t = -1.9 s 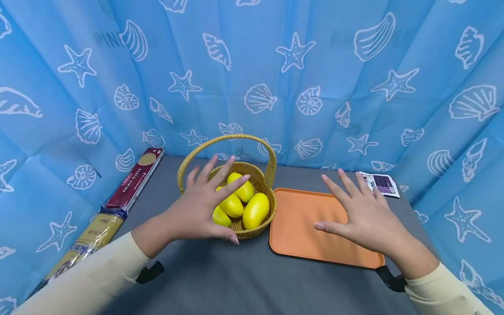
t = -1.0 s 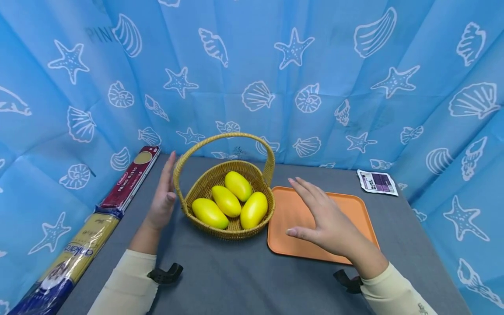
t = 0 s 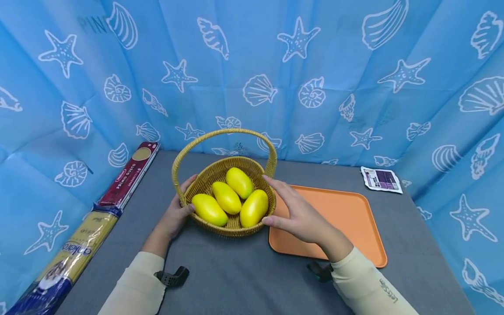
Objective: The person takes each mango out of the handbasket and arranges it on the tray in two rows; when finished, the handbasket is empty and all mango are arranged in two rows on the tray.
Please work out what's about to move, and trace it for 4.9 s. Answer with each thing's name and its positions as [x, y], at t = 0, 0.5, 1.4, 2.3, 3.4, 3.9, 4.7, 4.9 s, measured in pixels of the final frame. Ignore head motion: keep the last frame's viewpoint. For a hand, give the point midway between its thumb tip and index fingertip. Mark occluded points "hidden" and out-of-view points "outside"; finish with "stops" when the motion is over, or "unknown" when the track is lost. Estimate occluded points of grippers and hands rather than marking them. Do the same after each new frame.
yellow mango: [254, 208] [254, 208] [252, 208] [264, 195] [293, 196] [299, 201] stops
right hand: [267, 195] [246, 195] [251, 205] [267, 192] [302, 194] [307, 197] stops

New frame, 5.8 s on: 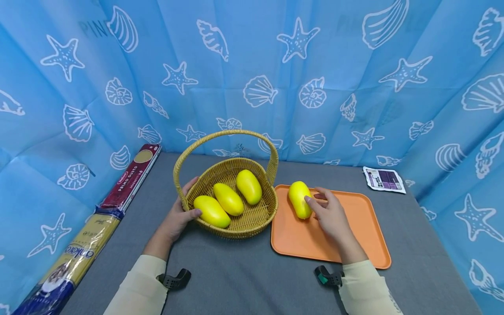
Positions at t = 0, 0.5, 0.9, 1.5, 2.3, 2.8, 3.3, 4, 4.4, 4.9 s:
yellow mango: [228, 199] [228, 199] [228, 199] [228, 199] [228, 199] [228, 199] [227, 197] [228, 197] [226, 195] [229, 188]
right hand: [315, 191] [322, 182] [315, 182] [284, 191] [240, 197] [230, 193] [230, 196] [234, 197] [231, 195] [236, 190]

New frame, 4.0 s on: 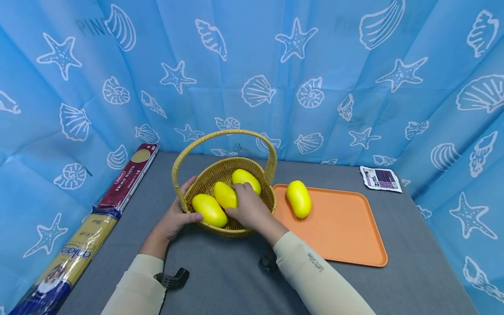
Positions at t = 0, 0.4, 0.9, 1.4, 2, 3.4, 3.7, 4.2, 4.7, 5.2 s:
yellow mango: [226, 197] [224, 194] [227, 188] [244, 198] [272, 203] [330, 191] [332, 194] [331, 200] stops
right hand: [233, 197] [230, 194] [235, 189] [252, 199] [280, 206] [340, 190] [342, 192] [340, 198] stops

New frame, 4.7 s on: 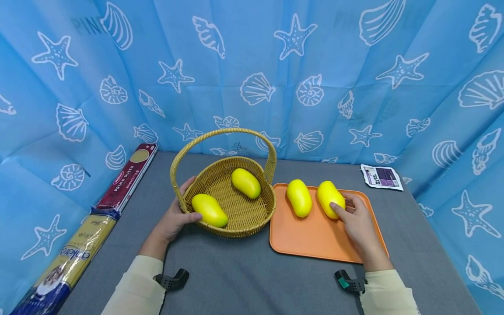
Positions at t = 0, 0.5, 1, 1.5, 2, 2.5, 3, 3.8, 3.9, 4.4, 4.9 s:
right hand: [342, 197] [341, 201] [342, 200] [344, 199] [352, 190] [356, 181] [342, 179] [275, 196] [265, 199] [236, 200] [219, 198]

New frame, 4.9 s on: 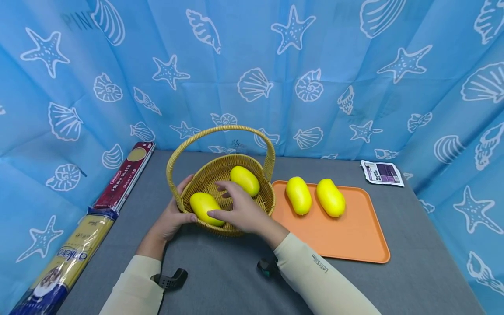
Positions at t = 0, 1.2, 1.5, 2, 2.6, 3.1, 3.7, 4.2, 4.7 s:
yellow mango: [206, 208] [208, 212] [208, 212] [207, 211] [210, 192] [215, 189] [232, 202] [254, 210] [271, 218]
right hand: [217, 197] [213, 208] [214, 209] [213, 208] [218, 191] [224, 191] [240, 205] [261, 211] [277, 219]

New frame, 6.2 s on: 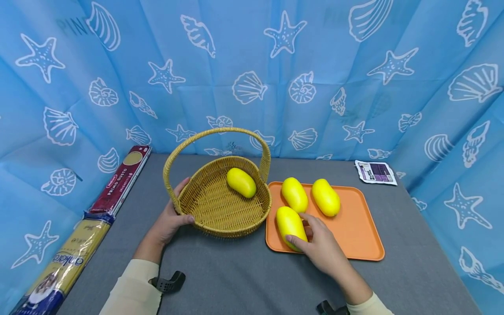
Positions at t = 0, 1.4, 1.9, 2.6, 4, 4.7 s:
right hand: [297, 225] [297, 224] [300, 222] [305, 211] [256, 181] [241, 173]

